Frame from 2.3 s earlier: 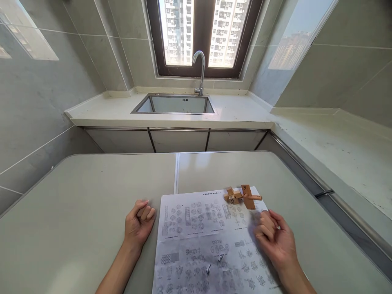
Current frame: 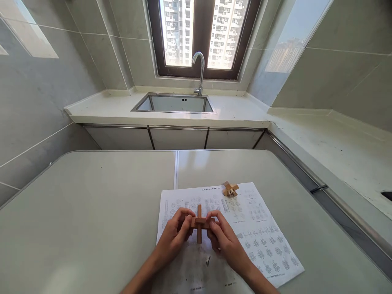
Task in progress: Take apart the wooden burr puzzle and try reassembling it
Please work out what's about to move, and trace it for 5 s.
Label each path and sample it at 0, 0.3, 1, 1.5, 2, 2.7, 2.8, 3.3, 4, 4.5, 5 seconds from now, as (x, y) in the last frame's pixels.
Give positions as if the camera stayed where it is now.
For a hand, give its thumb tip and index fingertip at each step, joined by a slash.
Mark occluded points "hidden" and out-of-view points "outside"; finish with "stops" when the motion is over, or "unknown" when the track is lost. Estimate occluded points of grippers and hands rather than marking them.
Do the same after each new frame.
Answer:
flat slotted wooden puzzle piece: (197, 222) (195, 219) (196, 216) (191, 213) (185, 215) (182, 214) (182, 215) (188, 225) (187, 219) (191, 220) (189, 222)
flat slotted wooden puzzle piece: hidden hidden hidden (202, 218) (195, 220) (192, 221) (192, 222) (203, 233) (199, 226) stops
flat slotted wooden puzzle piece: (199, 224) (197, 220) (197, 219) (197, 219) (209, 221) (200, 232) (200, 232) (200, 230) (201, 228) (204, 228) (204, 230)
left hand: (193, 217)/(195, 221) (191, 214)/(193, 220) (193, 221)/(197, 218) (192, 219)/(197, 218) (187, 216)/(191, 219) (193, 217)/(191, 223) (193, 217)/(187, 226) (201, 226)/(195, 233) (195, 217)/(191, 226) (200, 218)/(194, 228) (200, 219)/(194, 229)
right hand: (209, 218)/(207, 224) (206, 214)/(204, 215) (205, 213)/(202, 215) (198, 231)/(204, 207) (203, 236)/(207, 204) (196, 244)/(194, 217) (195, 244)/(194, 214) (201, 244)/(200, 213) (203, 236)/(203, 209) (202, 233)/(205, 209) (202, 237)/(205, 211)

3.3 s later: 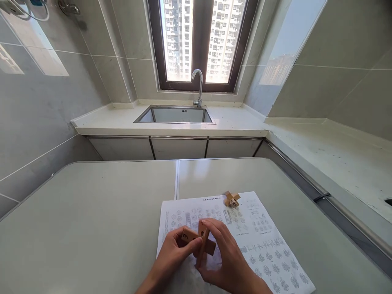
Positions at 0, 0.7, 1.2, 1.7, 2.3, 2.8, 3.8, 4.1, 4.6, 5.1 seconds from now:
flat slotted wooden puzzle piece: (190, 237) (190, 231) (193, 231) (191, 233) (194, 233) (182, 223) (189, 236) (189, 237) (191, 240) (194, 243)
flat slotted wooden puzzle piece: (206, 246) (202, 239) stops
flat slotted wooden puzzle piece: (203, 243) (204, 241) (207, 241) (208, 243) (209, 242) (229, 224) (213, 241) stops
left hand: (204, 238)/(198, 246) (198, 228)/(193, 238) (203, 229)/(197, 240) (203, 230)/(197, 241) (201, 229)/(195, 239) (186, 218)/(184, 227) (187, 226)/(191, 218) (186, 226)/(192, 218) (205, 250)/(206, 222) (203, 249)/(211, 224)
right hand: (204, 259)/(202, 224) (206, 249)/(205, 220) (205, 246)/(208, 219) (205, 250)/(208, 222) (209, 247)/(212, 222) (221, 233)/(229, 207) (212, 256)/(208, 218) (210, 258)/(207, 219) (208, 254)/(205, 221) (210, 253)/(205, 222)

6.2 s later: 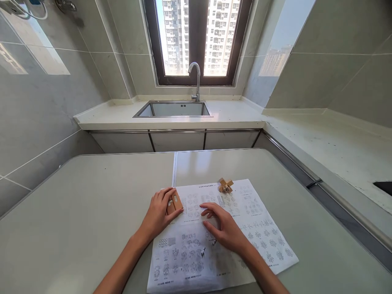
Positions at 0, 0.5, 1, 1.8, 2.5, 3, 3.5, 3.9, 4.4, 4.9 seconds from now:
flat slotted wooden puzzle piece: (167, 203) (157, 199) (160, 204) stops
flat slotted wooden puzzle piece: (171, 202) (164, 196) (168, 200) stops
notched light wooden block: (225, 185) (225, 185) (225, 185) (226, 187) (224, 189) (213, 202) (204, 223) (198, 220) (201, 221) (203, 225)
left hand: (180, 207)/(177, 190) (185, 213)/(185, 195) (204, 246)/(212, 243) (206, 244)/(211, 247) (205, 245)/(211, 247) (200, 222)/(197, 207) (205, 240)/(207, 216) (203, 234)/(202, 211) (206, 240)/(204, 210) (206, 243)/(211, 214)
right hand: (206, 221)/(200, 208) (206, 216)/(203, 213) (219, 202)/(218, 193) (226, 198)/(228, 185) (226, 199)/(226, 192) (222, 203)/(223, 210) (211, 225)/(216, 228) (207, 220)/(205, 221) (207, 227)/(205, 220) (205, 234)/(207, 243)

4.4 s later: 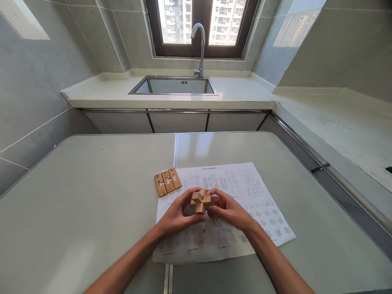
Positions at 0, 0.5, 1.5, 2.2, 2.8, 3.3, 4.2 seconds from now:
notched light wooden block: (201, 201) (203, 205) (202, 205) (202, 204) (201, 202) (198, 197) (194, 191)
left hand: (206, 219)/(205, 192) (207, 222)/(211, 195) (207, 223)/(205, 193) (209, 219)/(204, 192) (208, 217)/(203, 191) (207, 211)/(202, 190) (196, 198)/(196, 184)
right hand: (207, 207)/(205, 200) (205, 214)/(207, 221) (204, 208)/(203, 214) (206, 206)/(201, 201) (201, 207)/(203, 197) (207, 198)/(205, 197) (205, 199)/(204, 197)

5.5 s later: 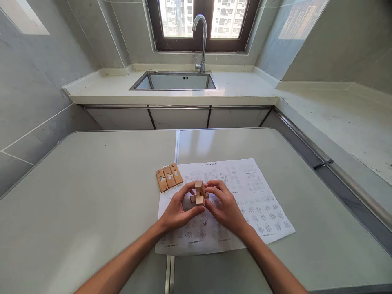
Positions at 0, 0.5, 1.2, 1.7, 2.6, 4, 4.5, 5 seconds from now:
notched light wooden block: (200, 192) (201, 191) (200, 191) (204, 192) (211, 190) (210, 198) (205, 201) hidden
notched light wooden block: hidden hidden (198, 199) (199, 202) (200, 195) (201, 204) (200, 207) hidden
notched light wooden block: hidden hidden (192, 200) (192, 201) (194, 202) (193, 202) (195, 209) hidden
left hand: (206, 207)/(204, 185) (206, 208)/(205, 186) (201, 207)/(204, 186) (202, 211)/(207, 189) (205, 203)/(202, 184) (193, 206)/(201, 192) (201, 219)/(211, 195) (186, 206)/(199, 201)
right hand: (205, 199)/(201, 194) (205, 198)/(202, 196) (205, 200)/(202, 204) (211, 197)/(213, 208) (215, 197)/(221, 207) (210, 199)/(220, 210) (204, 204)/(207, 210) (202, 202)/(201, 205)

